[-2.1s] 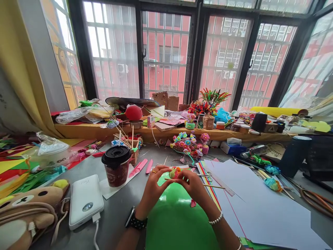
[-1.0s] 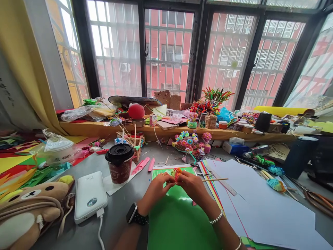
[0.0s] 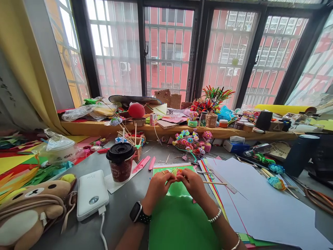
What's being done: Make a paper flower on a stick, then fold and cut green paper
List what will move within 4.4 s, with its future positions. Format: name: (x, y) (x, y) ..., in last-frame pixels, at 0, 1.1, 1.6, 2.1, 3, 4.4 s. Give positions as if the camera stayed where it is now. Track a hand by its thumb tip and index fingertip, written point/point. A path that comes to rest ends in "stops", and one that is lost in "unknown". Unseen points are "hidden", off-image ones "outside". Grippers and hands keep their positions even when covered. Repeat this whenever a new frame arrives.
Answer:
multicolored paper flower ball: (177, 173) (177, 173) (175, 169) (175, 168) (171, 170) (166, 174)
thin wooden stick: (203, 183) (199, 180) (194, 179) (192, 176) (189, 176) (188, 178)
left hand: (174, 179)/(175, 180) (175, 179)/(175, 179) (174, 177)/(175, 178) (160, 162)/(163, 160) (166, 167)/(171, 166) (165, 166)/(167, 166)
right hand: (177, 176)/(178, 180) (177, 176)/(177, 179) (176, 176)/(177, 178) (178, 176)/(178, 178) (175, 178)/(173, 179) (171, 183)/(170, 186)

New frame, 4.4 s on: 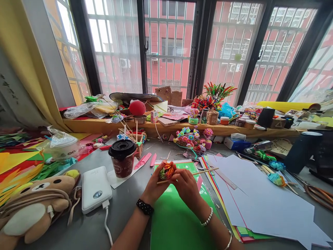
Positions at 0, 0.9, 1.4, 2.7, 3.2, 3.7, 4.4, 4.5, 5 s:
thin wooden stick: (188, 175) (186, 176) (187, 176) (184, 182) (187, 178) (186, 177) (184, 181) stops
right hand: (172, 179)/(171, 182) (170, 177)/(176, 181) (170, 178)/(176, 181) (171, 181)/(174, 185) (174, 178)/(179, 178) (173, 179)/(179, 177) (173, 179)/(169, 170) stops

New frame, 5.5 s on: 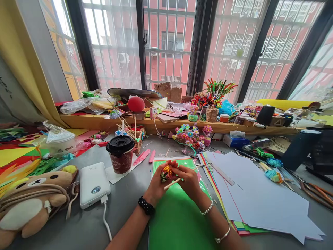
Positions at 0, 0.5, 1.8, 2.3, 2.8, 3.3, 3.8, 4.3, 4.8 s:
multicolored paper flower ball: (166, 173) (166, 172) (174, 166) (173, 166) (170, 167) (170, 169) (171, 168) (172, 175) (170, 180)
left hand: (168, 163)/(170, 162) (168, 163)/(170, 163) (176, 175)/(176, 155) (174, 178)/(174, 157) (170, 176)/(170, 157) (170, 180)/(173, 161) (170, 177)/(171, 157) (167, 183)/(173, 164) (164, 190)/(170, 173)
right hand: (172, 174)/(168, 167) (173, 174)/(168, 166) (173, 174)/(177, 160) (173, 175)/(175, 160) (173, 178)/(173, 160) (174, 178)/(173, 164) (172, 176)/(173, 162) (177, 182)/(176, 160) (173, 196)/(168, 171)

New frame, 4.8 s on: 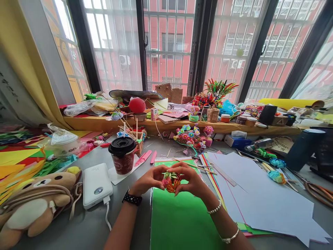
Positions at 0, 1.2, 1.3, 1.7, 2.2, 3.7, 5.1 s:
multicolored paper flower ball: (171, 181) (175, 166) (175, 164) (175, 164) (176, 166) (195, 166) (206, 158)
left hand: (165, 191)/(172, 173) (174, 173)/(171, 163) (175, 173)/(173, 160) (175, 172)/(172, 155) (177, 176)/(175, 160) (175, 171)/(176, 158) (175, 169)/(174, 157)
right hand: (174, 196)/(170, 172) (177, 174)/(178, 161) (178, 173)/(179, 161) (181, 174)/(180, 158) (180, 173)/(180, 162) (197, 159)/(197, 158) (208, 153)/(209, 154)

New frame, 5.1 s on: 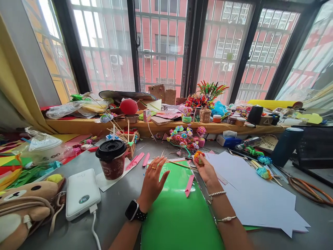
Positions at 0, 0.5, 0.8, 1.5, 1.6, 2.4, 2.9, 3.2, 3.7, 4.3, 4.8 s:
multicolored paper flower ball: (199, 159) (241, 164) stops
thin wooden stick: (180, 165) (180, 165) (180, 165) (180, 165) (180, 165) (181, 165) (172, 160) (162, 159) stops
folded pink paper strip: (189, 185) (189, 185) (189, 185) (189, 185) (191, 189) (188, 182) (195, 152) (193, 158) stops
left hand: (167, 171)/(167, 160) (167, 171)/(166, 159) (156, 172)/(151, 164) (155, 166)/(151, 162) (153, 164)/(148, 162) (171, 162)/(172, 163) (161, 159)/(164, 159) (184, 168)/(187, 167) (204, 183)/(207, 174) (208, 191)/(208, 179) (208, 194)/(209, 181)
right hand: (200, 154)/(202, 154) (220, 154)/(217, 154) (211, 157)/(212, 157) (189, 186)/(186, 175) (191, 191)/(186, 181) (186, 180)/(189, 180) (195, 150)/(195, 152) (201, 151)/(202, 147) (211, 187)/(206, 171) (212, 186)/(206, 177) (214, 183)/(210, 182)

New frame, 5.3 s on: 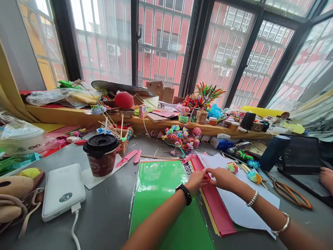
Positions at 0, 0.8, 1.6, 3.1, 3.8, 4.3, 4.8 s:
left hand: (206, 168)/(209, 176) (211, 169)/(214, 175) (212, 171)/(212, 176) (213, 172)/(212, 176) (211, 169)/(213, 173) (206, 173)/(204, 175) unknown
right hand: (212, 179)/(207, 175) (214, 174)/(213, 164) (212, 177)/(212, 171) (213, 179)/(212, 171) (217, 178)/(211, 173) (215, 184)/(208, 178) (213, 182)/(208, 182)

